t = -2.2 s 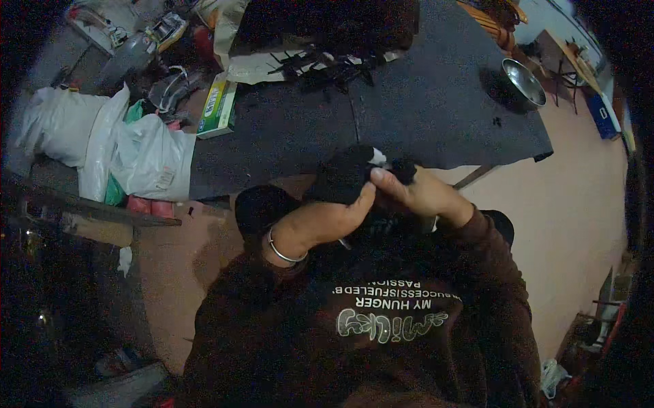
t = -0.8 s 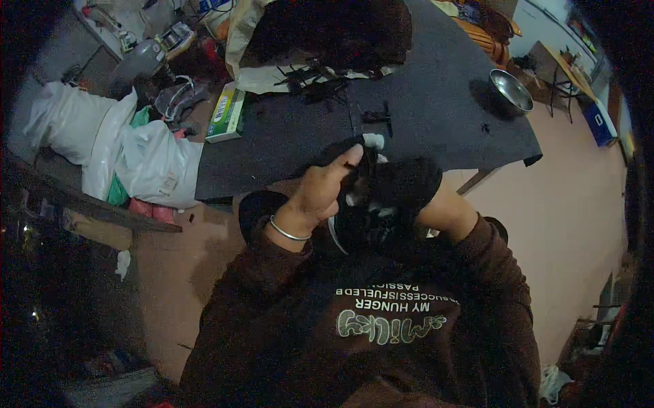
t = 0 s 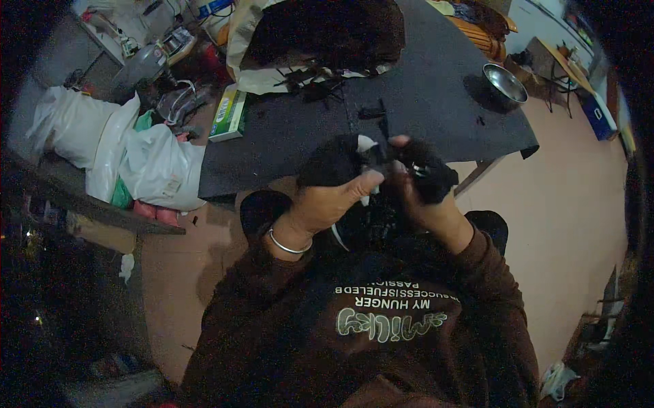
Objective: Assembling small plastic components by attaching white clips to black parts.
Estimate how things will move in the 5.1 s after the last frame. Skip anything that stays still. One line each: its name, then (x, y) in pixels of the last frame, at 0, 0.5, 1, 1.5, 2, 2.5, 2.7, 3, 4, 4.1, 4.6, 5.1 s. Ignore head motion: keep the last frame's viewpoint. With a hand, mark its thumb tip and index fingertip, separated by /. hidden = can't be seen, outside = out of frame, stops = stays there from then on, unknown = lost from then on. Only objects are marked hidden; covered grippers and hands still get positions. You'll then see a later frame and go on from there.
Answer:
small metal snips: (415, 168) (399, 181) (412, 163) (377, 182) (387, 182) (398, 182) (411, 185) (413, 164) (395, 134) (394, 138) (385, 164) (394, 164)
black plastic part on sprue: (376, 163) (367, 149) (379, 173) (365, 180) (368, 178) (369, 159) (363, 161) (381, 177) hidden hidden hidden hidden
black plastic part on sprue: (374, 112) (374, 112) (374, 112) (374, 112) (374, 112) (374, 112) (374, 112) (374, 112) (374, 112) (374, 112) (360, 147) (374, 164)
left hand: (376, 175)/(376, 157) (365, 158)/(363, 144) (374, 184)/(376, 172) (362, 191)/(362, 177) (368, 187)/(363, 168) (370, 178)/(368, 176) (363, 172)/(364, 171) (379, 198)/(381, 188) (379, 205)/(371, 192) (382, 198)/(377, 182) (362, 153)/(361, 132) (366, 188)/(372, 172)
right hand: (398, 166)/(396, 144) (376, 189)/(378, 177) (384, 169)/(387, 165) (377, 193)/(380, 194) (375, 181)/(374, 200) (381, 193)/(377, 183) (395, 183)/(391, 172) (391, 184)/(391, 176) (399, 153)/(406, 153) (397, 146)/(401, 147) (377, 177)/(376, 174) (386, 173)/(390, 178)

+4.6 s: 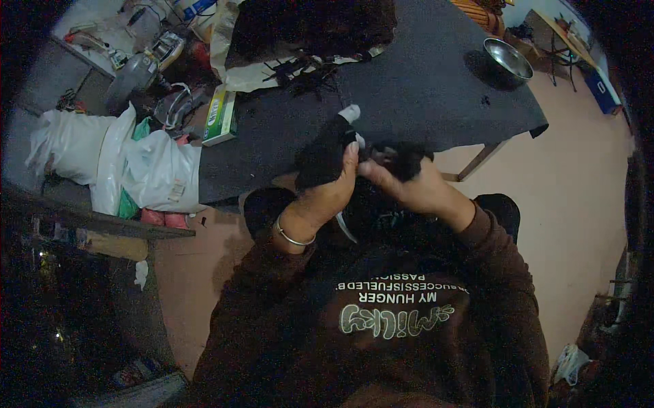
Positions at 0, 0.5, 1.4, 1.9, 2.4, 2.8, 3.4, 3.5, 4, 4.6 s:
small metal snips: (381, 155) (390, 156) (388, 168) (406, 149) (383, 163) (390, 165) (389, 102) (384, 95) hidden hidden
black plastic part on sprue: (354, 138) (369, 155) (362, 148) (375, 163) (369, 168) (374, 173) hidden hidden hidden hidden
left hand: (354, 146)/(351, 122) (361, 182)/(367, 165) (365, 161)/(363, 157) (372, 174)/(373, 165) (365, 183)/(369, 170) (373, 186)/(369, 167) (329, 98)/(305, 119) (326, 96)/(301, 112) (307, 78)/(287, 64) (286, 86)/(274, 79)
right hand: (372, 170)/(372, 166) (381, 167)/(388, 170) (385, 180)/(382, 172) (382, 174)/(384, 167) (377, 175)/(400, 193) (376, 172)/(378, 190) (383, 111)/(383, 120) (382, 104)/(381, 117) (372, 104)/(365, 100) (354, 73)/(340, 91)

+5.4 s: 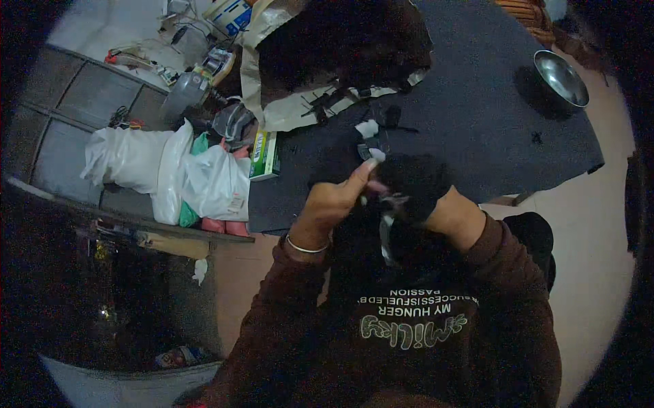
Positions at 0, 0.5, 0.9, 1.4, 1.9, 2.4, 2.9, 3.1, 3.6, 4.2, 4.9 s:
small metal snips: (394, 200) (405, 142) (397, 157) (404, 157) (426, 149) (400, 166) (444, 136) (444, 130) (440, 123) (426, 171) (415, 159)
black plastic part on sprue: (367, 150) (383, 156) (384, 161) (385, 166) (388, 164) (386, 172) hidden hidden hidden hidden hidden
black plastic part on sprue: (393, 119) (393, 119) (393, 119) (393, 119) (393, 119) (393, 119) (393, 119) (393, 119) (416, 151) (394, 152) (403, 164)
left hand: (367, 181)/(367, 161) (372, 188)/(378, 171) (376, 180)/(381, 168) (374, 177)/(377, 162) (376, 187)/(384, 172) (376, 192)/(379, 178) (385, 166)/(375, 157) (400, 128)/(382, 130) (406, 164)/(406, 142) (388, 185)/(389, 164) (398, 180)/(396, 166)
right hand: (387, 193)/(372, 176) (391, 158)/(397, 162) (395, 168)/(410, 181) (396, 166)/(398, 182) (404, 174)/(402, 164) (395, 178)/(403, 192) (433, 150)/(442, 165) (437, 142)/(448, 157) (431, 138)/(431, 130) (412, 173)/(414, 157) (405, 169)/(411, 183)

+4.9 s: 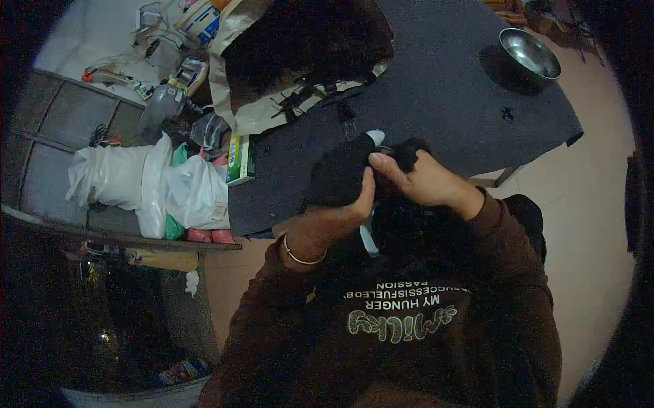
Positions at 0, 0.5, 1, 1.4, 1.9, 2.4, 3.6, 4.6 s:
small metal snips: (384, 149) (381, 158) (396, 141) (380, 161) (409, 140) (404, 134) (388, 151) (380, 155)
black plastic part on sprue: (370, 154) (345, 147) (365, 159) (364, 170) hidden hidden hidden hidden
black plastic part on sprue: (345, 111) (345, 111) (345, 111) (345, 111) (348, 105) (351, 124) (375, 156) (364, 162)
left hand: (368, 171)/(365, 158) (350, 174)/(347, 158) (361, 186)/(370, 170) (351, 185)/(358, 174) (333, 179)/(339, 160) (343, 153)/(343, 141) (366, 173)/(367, 160) (364, 181)/(362, 162)
right hand: (374, 160)/(384, 174) (379, 170)/(376, 165) (375, 171)/(378, 161) (369, 175)/(382, 192) (400, 157)/(405, 160) (390, 157)/(389, 144) (380, 160)/(384, 175) (375, 168)/(376, 182)

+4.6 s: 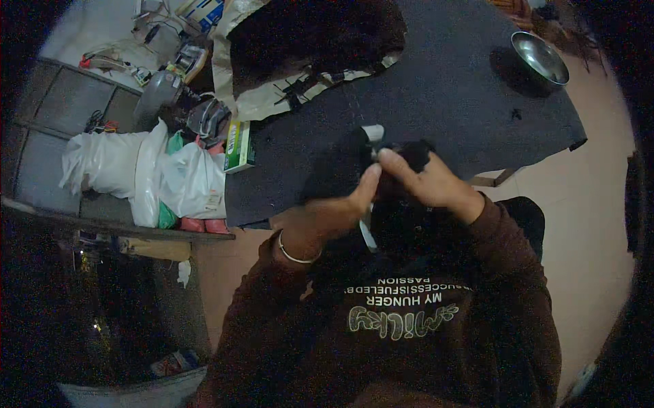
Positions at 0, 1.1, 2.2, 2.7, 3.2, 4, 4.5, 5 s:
small metal snips: (386, 147) (391, 161) hidden (417, 129) (397, 147) (414, 173) (398, 156) (410, 138)
black plastic part on sprue: (370, 154) (374, 170) hidden hidden hidden hidden hidden hidden
black plastic part on sprue: hidden hidden hidden hidden (359, 129) (382, 150) (385, 162) (376, 146)
left hand: (369, 174)/(368, 154) (357, 184)/(357, 171) (367, 174)/(371, 173) (325, 107)/(312, 126) (335, 115)/(354, 120) (389, 178)/(376, 167) (378, 177)/(384, 166) (372, 166)/(372, 158)
right hand: (381, 160)/(380, 174) (382, 168)/(387, 190) (416, 124)/(415, 153) (402, 142)/(412, 155) (395, 157)/(389, 135) (392, 172)/(387, 161) (391, 167)/(409, 177) (398, 157)/(398, 168)

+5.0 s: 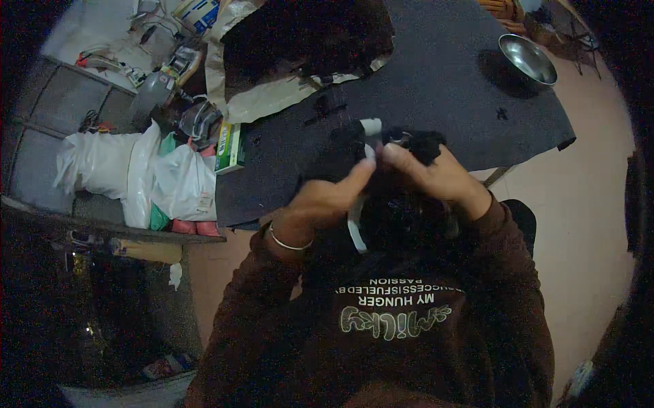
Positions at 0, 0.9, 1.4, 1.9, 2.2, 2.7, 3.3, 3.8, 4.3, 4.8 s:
small metal snips: (399, 138) (396, 151) (385, 169) (403, 157) (390, 149) (410, 155) (409, 138) (388, 152) (399, 160) (392, 153)
black plastic part on sprue: (365, 146) (369, 156) (370, 174) hidden hidden hidden hidden hidden hidden hidden
black plastic part on sprue: (336, 137) (336, 137) (336, 137) (347, 137) (352, 137) (366, 161) (377, 164) (373, 161) (344, 138) (366, 157)
left hand: (361, 166)/(361, 158) (364, 182)/(368, 168) (350, 184)/(352, 172) (356, 173)/(344, 153) (353, 157)/(344, 137) (349, 150)/(362, 153) (373, 183)/(377, 168) (372, 180)/(373, 166) (351, 155)/(345, 151) (358, 182)/(359, 167)
right hand: (387, 156)/(387, 168) (388, 163)/(391, 168) (372, 178)/(377, 190) (402, 173)/(411, 167) (385, 164)/(388, 155) (389, 157)/(383, 143) (385, 159)/(385, 153) (377, 163)/(382, 179) (391, 176)/(386, 165) (386, 168)/(387, 170)

